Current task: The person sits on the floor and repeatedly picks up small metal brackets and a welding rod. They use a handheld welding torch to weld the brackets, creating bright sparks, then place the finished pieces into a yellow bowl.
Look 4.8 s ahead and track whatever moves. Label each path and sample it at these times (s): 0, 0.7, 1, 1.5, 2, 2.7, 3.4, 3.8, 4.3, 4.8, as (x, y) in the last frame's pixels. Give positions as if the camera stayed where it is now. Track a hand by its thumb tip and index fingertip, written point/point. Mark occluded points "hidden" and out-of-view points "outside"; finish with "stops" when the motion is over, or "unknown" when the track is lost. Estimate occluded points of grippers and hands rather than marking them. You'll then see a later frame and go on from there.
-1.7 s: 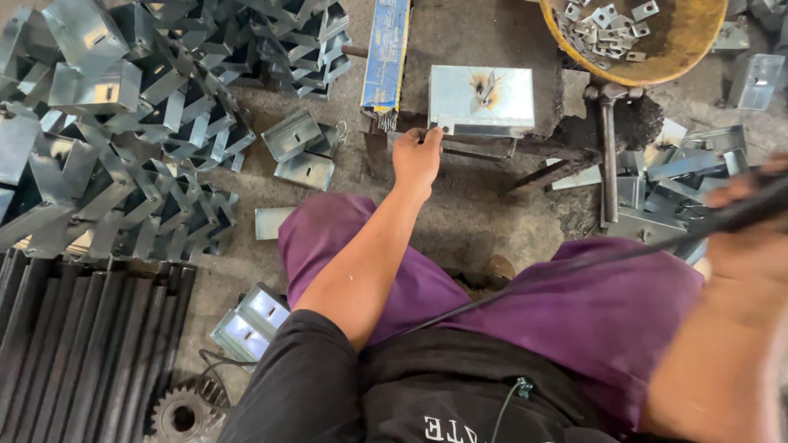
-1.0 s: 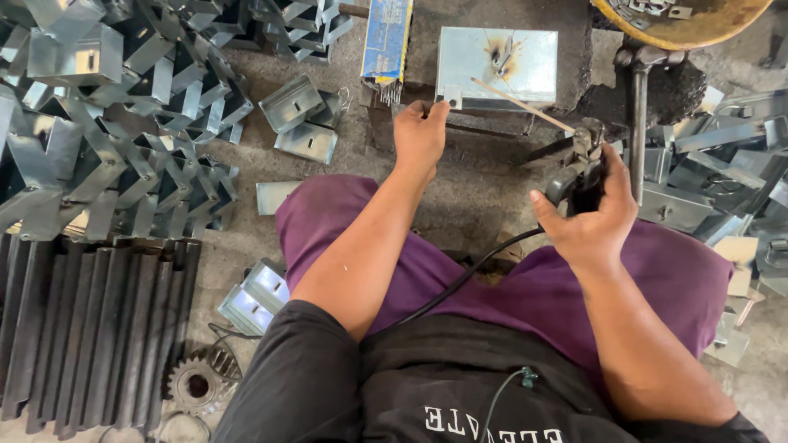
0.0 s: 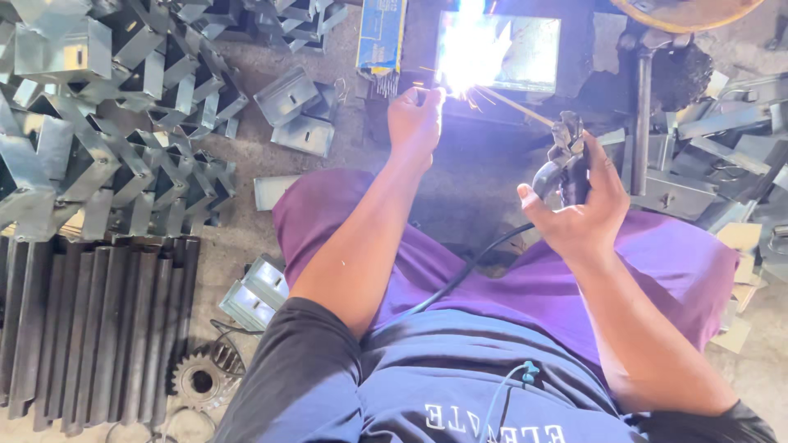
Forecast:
black welding electrode holder with rod: (570, 165) (570, 164) (569, 165) (568, 167) (588, 160) (416, 189) (413, 180) (416, 171) (421, 168) (525, 130)
left hand: (440, 93)/(440, 105) (440, 89)/(444, 101) (439, 88)/(443, 99) (441, 91)/(442, 100) (447, 93)/(446, 108) (501, 167)/(502, 166) (505, 160)/(506, 153) (503, 162)/(505, 151) (504, 165)/(506, 149) (499, 161)/(496, 141)
right hand: (524, 188)/(583, 136) (525, 186)/(578, 132) (526, 186)/(582, 135) (523, 189)/(577, 134) (552, 170)/(597, 127) (411, 203)/(418, 158) (409, 195)/(414, 148) (416, 188)/(421, 140) (417, 185)/(425, 135) (498, 145)/(547, 100)

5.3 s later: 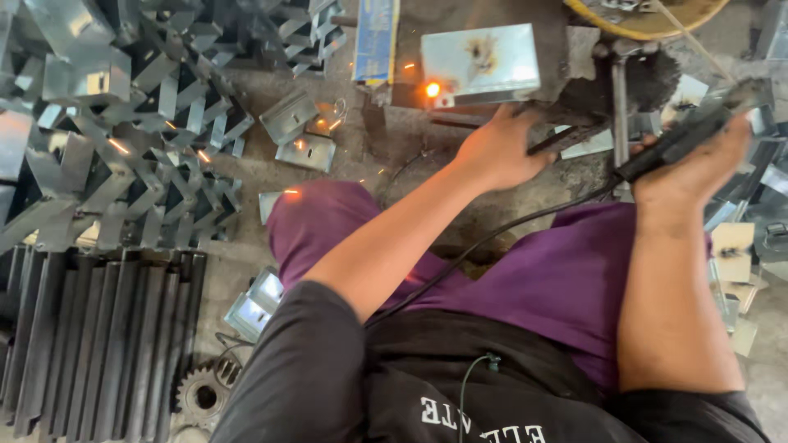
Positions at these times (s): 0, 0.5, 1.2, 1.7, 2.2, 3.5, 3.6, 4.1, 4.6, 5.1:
black welding electrode holder with rod: (689, 135) (676, 136) (653, 131) (638, 125) (619, 114) (628, 122) (621, 130) (552, 168) (538, 171) (537, 170)
galvanized metal box with weld mark: (480, 64) (463, 63) (494, 75) (479, 80) stops
small metal tab with hole: (445, 100) (408, 90) (480, 25) (510, 37) (514, 37) (514, 37) (514, 37) (514, 37) (514, 37) hidden
small metal tab with hole: hidden hidden hidden hidden (440, 183) (449, 134) (445, 127) (435, 116) stops
left hand: (549, 159)/(536, 112) (528, 88)/(530, 71) (480, 145)/(432, 67) (425, 130)/(410, 37) (436, 202)/(445, 187) (432, 140)/(435, 130) (428, 134)/(426, 124) (421, 120)/(424, 129) (425, 120)/(425, 135) (428, 119)/(426, 137)
right hand: (752, 121)/(693, 116) (735, 114)/(693, 115) (687, 109)/(660, 117) (653, 107)/(645, 107) (576, 125)/(622, 95) (592, 127)/(631, 97) (588, 140)/(623, 105) (517, 190)/(557, 139) (504, 191)/(542, 143) (505, 190)/(542, 140)

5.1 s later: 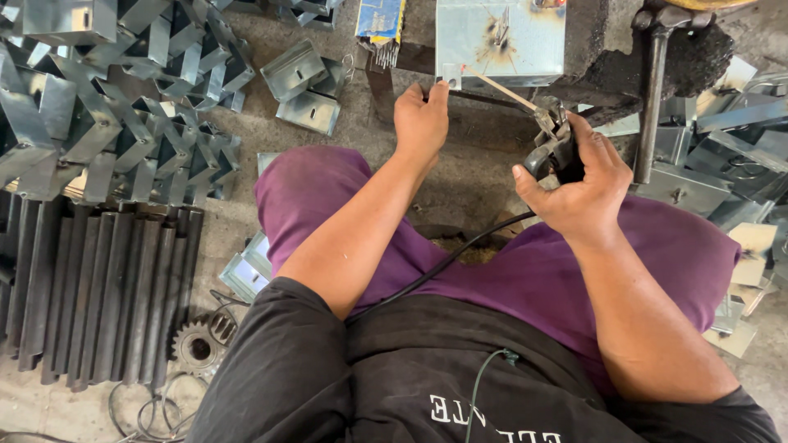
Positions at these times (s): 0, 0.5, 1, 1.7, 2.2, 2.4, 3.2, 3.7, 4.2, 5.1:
black welding electrode holder with rod: (560, 148) (567, 147) (566, 146) (565, 144) (569, 141) (508, 173) (408, 153) (390, 149) stops
small metal tab with hole: (451, 78) hidden hidden hidden (457, 75) (466, 68) stops
left hand: (443, 81)/(439, 102) (447, 90)/(447, 93) (447, 83)/(446, 93) (446, 89)/(445, 101) (442, 79)/(443, 96) (413, 56)/(413, 71) (317, 17)/(326, 15) (319, 6)/(325, 1) (318, 10)/(325, 14) (320, 8)/(325, 16)
right hand: (521, 168)/(569, 113) (527, 165)/(568, 109) (529, 165)/(565, 112) (525, 165)/(568, 111) (533, 160)/(581, 121) (493, 192)/(532, 143) (438, 175)/(451, 128) (432, 169)/(448, 115) stops

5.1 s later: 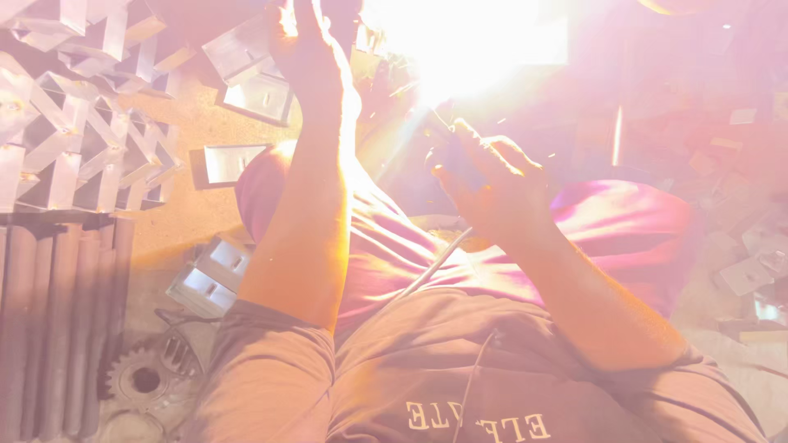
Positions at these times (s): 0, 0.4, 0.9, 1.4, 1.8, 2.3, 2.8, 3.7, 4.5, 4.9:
black welding electrode holder with rod: (453, 160) (453, 157) (457, 162) (714, 129) (738, 251) (706, 285) (710, 311) stops
galvanized metal box with weld mark: (507, 32) (507, 32) (507, 32) (507, 32) (512, 35) (506, 40) (561, 191) hidden hidden hidden
galvanized metal box with weld mark: hidden hidden hidden hidden hidden (708, 308) (708, 308) (708, 308) (693, 334) outside
left hand: outside outside/(307, 7) outside/(310, 1) (467, 97)/(464, 104) (521, 104)/(514, 87) (492, 63)/(496, 75) (546, 160)/(531, 168) (575, 142)/(583, 105) (529, 147)/(526, 135) (573, 161)/(578, 146)
right hand: (438, 172)/(460, 121) (437, 174)/(457, 123) (438, 173)/(460, 121) (755, 129)/(721, 101) (746, 245)/(727, 234) (680, 268)/(657, 273) (645, 310)/(633, 312) (599, 325)/(607, 330) (615, 300)/(641, 300) (728, 322)/(759, 347)

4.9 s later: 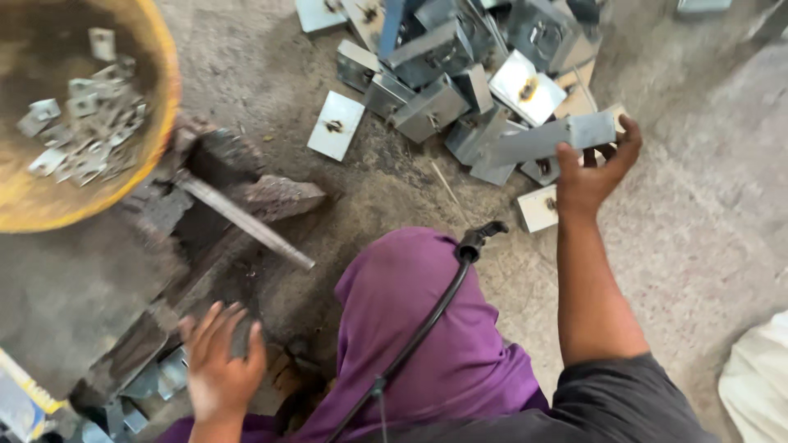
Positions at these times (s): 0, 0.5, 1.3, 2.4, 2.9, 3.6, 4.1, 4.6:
black welding electrode holder with rod: (478, 240) (478, 240) (478, 240) (478, 240) (478, 240) (478, 240) (478, 240) (473, 217)
galvanized metal box with weld mark: (554, 138) (133, 419) (125, 378) (122, 370) (111, 374) stops
small metal tab with hole: hidden hidden hidden hidden hidden (143, 199) (209, 343) (239, 322)
left hand: (254, 324)/(243, 314) (238, 388)/(171, 361) (150, 369)/(145, 354) (134, 384)/(128, 380) (125, 389)/(119, 382) (123, 406)/(119, 392) (194, 334)/(200, 323) (233, 331)/(206, 303)
right hand: (562, 147)/(622, 120) (234, 254)/(232, 231) (204, 308)/(180, 270) (148, 160)/(134, 135) (181, 154)/(167, 136) (130, 196)/(127, 184) (180, 344)/(184, 336) (183, 292)/(188, 284)

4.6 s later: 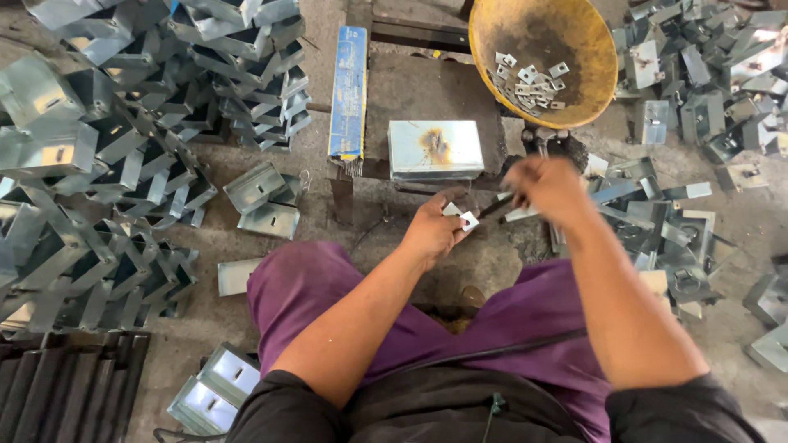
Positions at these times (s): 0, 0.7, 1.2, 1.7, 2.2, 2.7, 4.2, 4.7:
black welding electrode holder with rod: (655, 316) (655, 314) (707, 233) (582, 226) (510, 228) (512, 223) (477, 232) (474, 234)
small metal tab with hole: (467, 221) (442, 193) (401, 181) (395, 185) (390, 179) (394, 178) (395, 182) hidden
left hand: (463, 221)/(464, 192) (435, 196)/(437, 194) (395, 187)/(399, 192) (392, 187)/(391, 202) (381, 182)/(384, 183) (389, 186)/(391, 190) stops
right hand: (513, 177)/(509, 177) (663, 305)/(665, 321) (732, 218)/(708, 213) (540, 230)/(621, 201) (480, 245)/(510, 201) (483, 239)/(513, 198) (453, 254)/(482, 207) (449, 255)/(478, 208)

